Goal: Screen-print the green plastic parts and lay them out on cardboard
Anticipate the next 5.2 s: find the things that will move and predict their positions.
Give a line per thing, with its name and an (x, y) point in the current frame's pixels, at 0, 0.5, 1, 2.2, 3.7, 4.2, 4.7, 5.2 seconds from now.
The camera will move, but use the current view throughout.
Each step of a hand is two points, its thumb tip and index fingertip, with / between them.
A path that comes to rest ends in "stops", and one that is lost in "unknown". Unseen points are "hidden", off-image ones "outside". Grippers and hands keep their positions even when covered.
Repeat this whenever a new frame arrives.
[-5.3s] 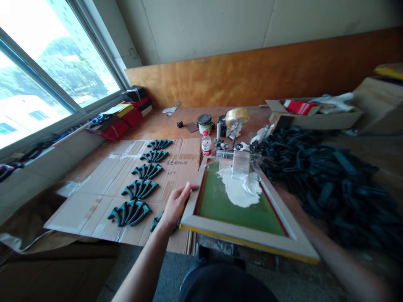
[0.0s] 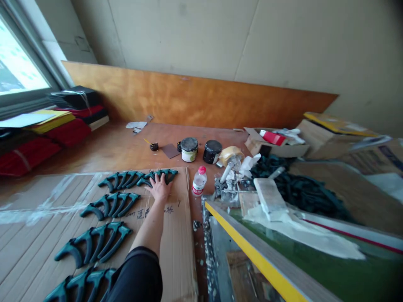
screen-printing frame with green mesh: (309, 247) (309, 247) outside outside outside outside outside (265, 300)
ink-covered squeegee: (269, 198) (269, 198) (269, 198) (274, 287) (240, 173) (240, 173) (240, 173) (262, 281)
bunch of green plastic handles: (157, 177) (179, 200) stops
green plastic handle: hidden (266, 284) hidden hidden hidden outside stops
left hand: (171, 181)/(164, 175) (192, 210)/(189, 202) outside/(236, 288) outside/(207, 280) unknown

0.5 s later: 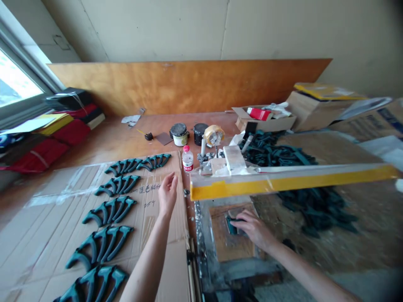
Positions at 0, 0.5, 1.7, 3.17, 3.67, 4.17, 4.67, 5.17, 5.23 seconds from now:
screen-printing frame with green mesh: (271, 178) (248, 226) (234, 234) (274, 177) (274, 177) (252, 244) (231, 230) (234, 232) (235, 233)
ink-covered squeegee: (234, 160) (234, 160) (239, 222) (220, 148) (220, 148) (220, 148) (236, 223) (242, 229) (238, 213)
green plastic handle: (236, 222) hidden hidden hidden (183, 255) stops
left hand: (175, 177)/(175, 173) (197, 219)/(200, 216) (197, 235)/(193, 225) unknown
right hand: (240, 223)/(231, 224) (267, 200)/(258, 199) (250, 227)/(245, 232) (283, 195)/(273, 195) (260, 214)/(249, 209) (262, 206)/(255, 204) (248, 227)/(244, 231) (249, 234)/(242, 233) (244, 224)/(237, 218)

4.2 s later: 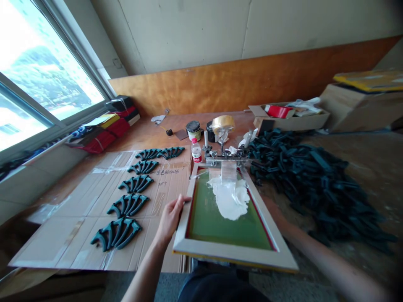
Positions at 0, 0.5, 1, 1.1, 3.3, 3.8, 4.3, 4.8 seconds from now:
screen-printing frame with green mesh: (225, 210) (221, 209) (223, 210) (223, 210) (227, 206) (223, 210) (223, 211) (238, 175)
ink-covered squeegee: (229, 172) (230, 208) (233, 213) (233, 199) (231, 168) (231, 211) (234, 216) (229, 154)
left hand: (183, 197)/(191, 198) (192, 212)/(191, 205) (193, 212)/(191, 205) (193, 211)/(190, 203) (180, 193)/(187, 193) (191, 214)/(190, 205) (192, 213)/(190, 205) (175, 168)/(184, 168)
right hand: (255, 195)/(250, 194) (236, 209)/(232, 212) (234, 212)/(228, 211) (231, 203)/(226, 199) (257, 192)/(250, 182) (238, 210)/(235, 215) (235, 217)/(232, 220) (250, 174)/(253, 175)

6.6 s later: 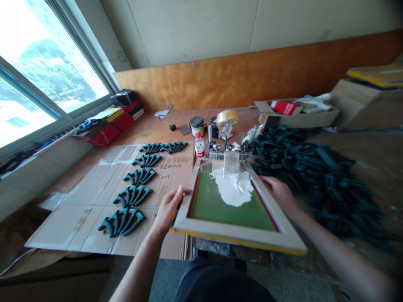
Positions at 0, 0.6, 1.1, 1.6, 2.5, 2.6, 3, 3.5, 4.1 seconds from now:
screen-printing frame with green mesh: (230, 198) (224, 203) (225, 203) (241, 161) (240, 142) (240, 142) (240, 142) (229, 201) (225, 203)
ink-covered squeegee: (231, 163) (235, 212) (235, 198) (231, 146) (231, 146) (231, 146) (231, 146) (231, 146) (230, 206)
green plastic handle: hidden hidden hidden (237, 202) (161, 219) (157, 221) stops
green plastic handle: hidden hidden hidden hidden (293, 188) (293, 187) (238, 197) hidden hidden
left hand: (184, 188)/(191, 188) (194, 208)/(193, 202) (194, 208)/(192, 201) (179, 155)/(190, 158) unknown
right hand: (259, 184)/(252, 177) (241, 209)/(238, 214) (234, 201)/(230, 198) (252, 181)/(255, 183) (295, 181)/(296, 180) (294, 182)/(296, 179) (252, 203)/(241, 196) (257, 200)/(252, 198) (243, 207)/(238, 212)

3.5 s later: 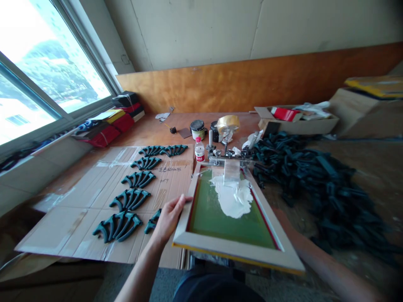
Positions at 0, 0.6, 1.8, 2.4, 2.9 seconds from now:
screen-printing frame with green mesh: (229, 208) (224, 209) (244, 149) stops
ink-covered squeegee: (232, 171) (234, 217) hidden hidden hidden
green plastic handle: hidden hidden (234, 207) (159, 231) (149, 236)
left hand: (186, 196)/(192, 197) (193, 214)/(192, 208) (176, 153)/(187, 151) (165, 226)/(170, 231) (153, 232)/(148, 237)
right hand: (257, 207)/(252, 205) (243, 215)/(237, 219) (241, 208)/(244, 210) (271, 188)/(270, 189) (286, 183)/(283, 178)

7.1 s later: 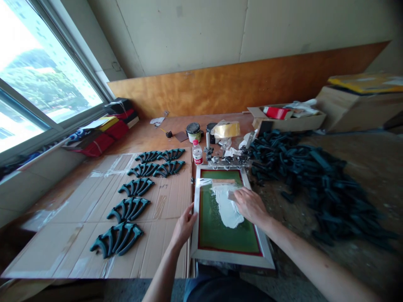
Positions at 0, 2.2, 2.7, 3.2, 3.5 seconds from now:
screen-printing frame with green mesh: (227, 212) (219, 149) (233, 152) (226, 210) (225, 211)
ink-covered squeegee: (234, 195) hidden hidden (232, 183) (238, 222)
green plastic handle: hidden (298, 222) (232, 211) hidden hidden
right hand: (239, 200)/(237, 202) (304, 227)/(295, 221) (242, 212)/(228, 206) (237, 187)/(236, 177) (246, 219)/(244, 224)

